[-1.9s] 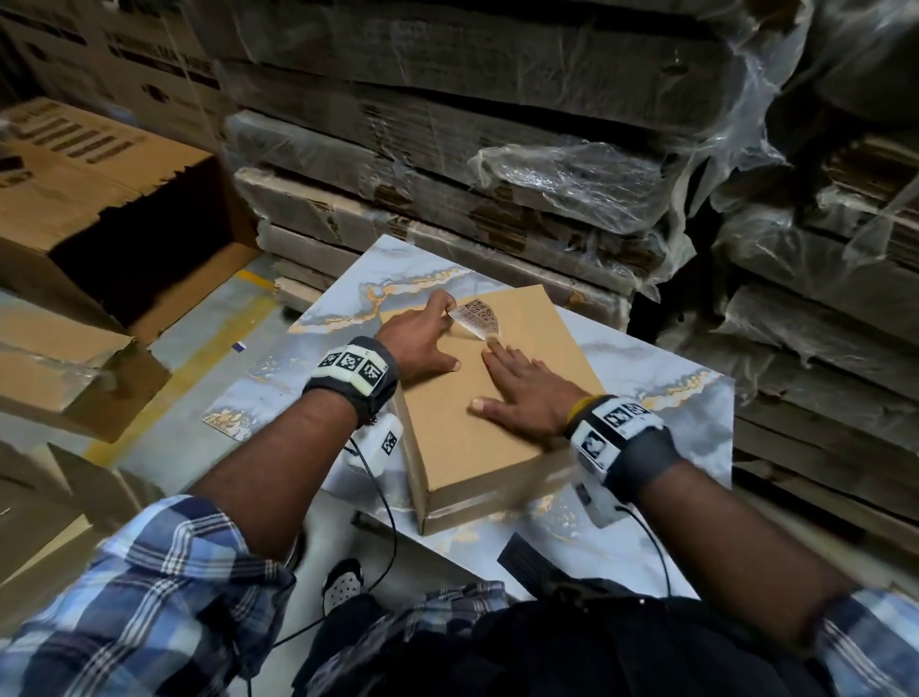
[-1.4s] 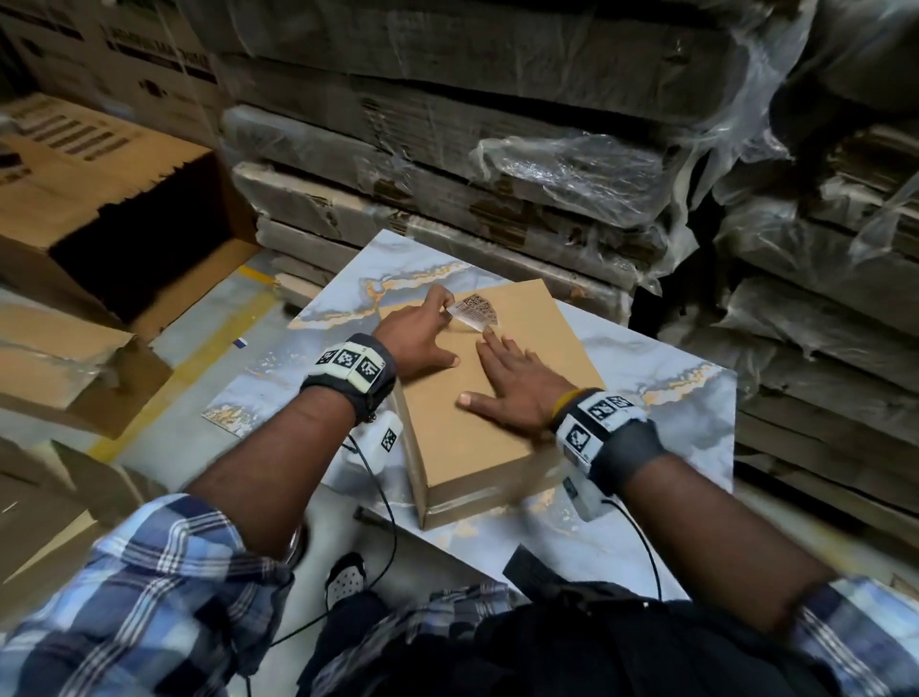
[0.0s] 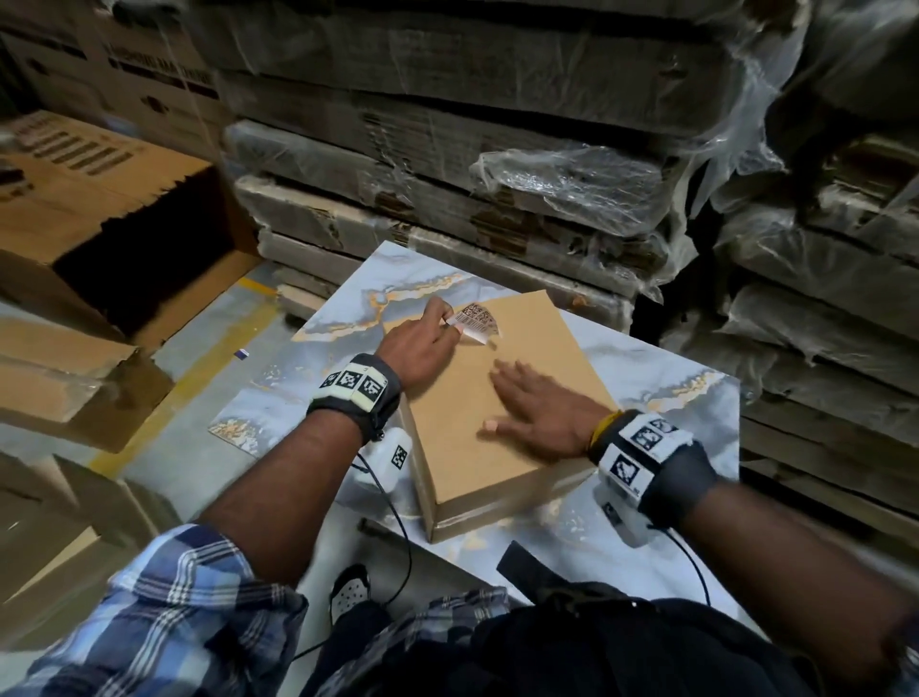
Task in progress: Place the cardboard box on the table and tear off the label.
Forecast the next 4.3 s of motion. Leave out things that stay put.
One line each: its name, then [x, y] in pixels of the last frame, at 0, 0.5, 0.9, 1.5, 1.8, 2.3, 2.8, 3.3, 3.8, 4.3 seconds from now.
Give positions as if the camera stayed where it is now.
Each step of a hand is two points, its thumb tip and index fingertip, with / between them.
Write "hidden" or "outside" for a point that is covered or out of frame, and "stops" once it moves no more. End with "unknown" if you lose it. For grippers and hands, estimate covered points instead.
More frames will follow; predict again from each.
plain brown cardboard box: [503, 411] [503, 411] [499, 406] [464, 414] [338, 435] outside outside outside outside outside
peeled white barcode label: [475, 322] [472, 313] [479, 337] [438, 357] [310, 383] outside outside outside outside [155, 646]
left hand: [456, 327]/[448, 320] [453, 316]/[443, 317] [469, 348]/[461, 353] [422, 376]/[414, 375] [267, 419]/[261, 410] outside outside outside outside [109, 673]/[103, 680]
right hand: [485, 432]/[490, 374] [486, 459]/[474, 398] [513, 396]/[523, 351] [481, 405]/[500, 361] [347, 446]/[362, 386] outside outside outside/[59, 689] outside/[94, 667] [137, 646]/[150, 633]

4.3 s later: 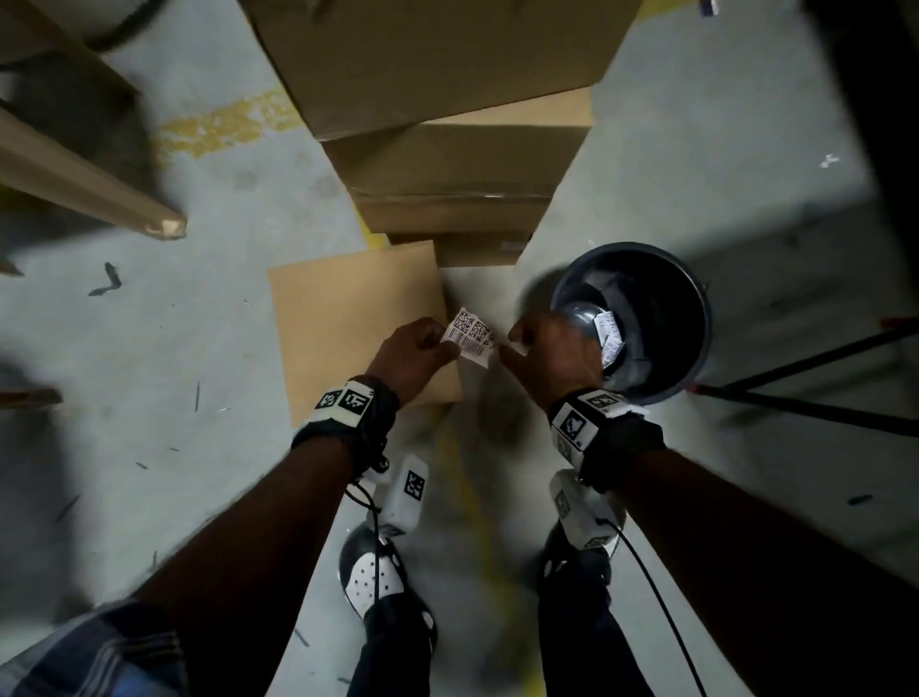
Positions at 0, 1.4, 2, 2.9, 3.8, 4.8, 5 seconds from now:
peeled white barcode label: [470, 336] [610, 348] [609, 335] stops
left hand: [456, 347]/[450, 353] [602, 373]/[588, 343] [596, 374]/[594, 351] [743, 499]/[764, 459] unknown
right hand: [501, 344]/[516, 338] [640, 371]/[643, 374] [622, 355]/[634, 369] [829, 515]/[825, 493] unknown

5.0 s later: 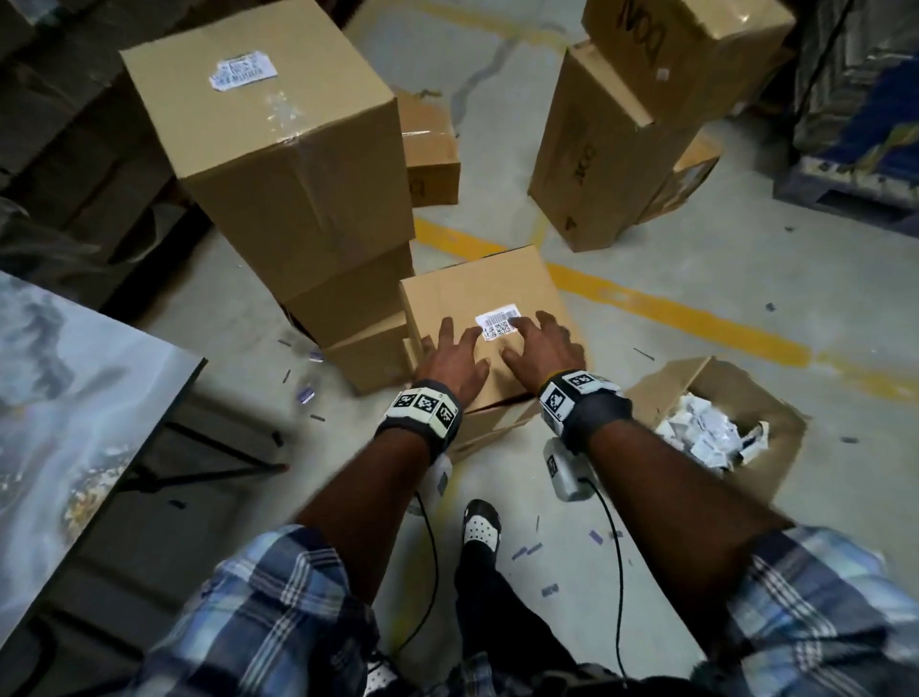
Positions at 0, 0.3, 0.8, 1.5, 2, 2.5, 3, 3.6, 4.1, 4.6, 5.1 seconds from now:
cardboard box with barcode sticker: [488, 331] [484, 331] [480, 343] [181, 566] outside outside outside outside outside outside outside
left hand: [485, 359]/[478, 328] [485, 346]/[469, 315] [472, 360]/[458, 330] [92, 683]/[51, 619] outside outside outside outside outside outside outside
right hand: [506, 346]/[515, 319] [507, 333]/[511, 303] [498, 346]/[508, 315] [148, 618]/[149, 547] outside outside outside outside outside outside outside

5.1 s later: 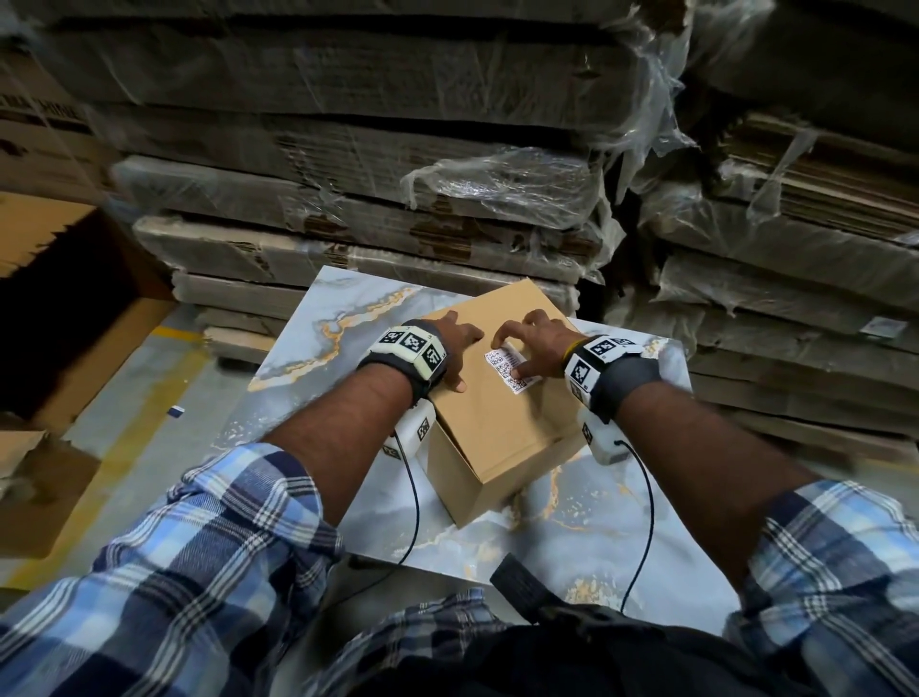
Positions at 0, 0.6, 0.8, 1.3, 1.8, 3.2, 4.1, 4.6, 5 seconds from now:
right hand: [512, 378]/[497, 343] [514, 376]/[502, 342] [514, 376]/[503, 350] [513, 377]/[500, 347] [513, 377]/[501, 340] [501, 400]/[502, 353] [509, 400]/[513, 362] stops

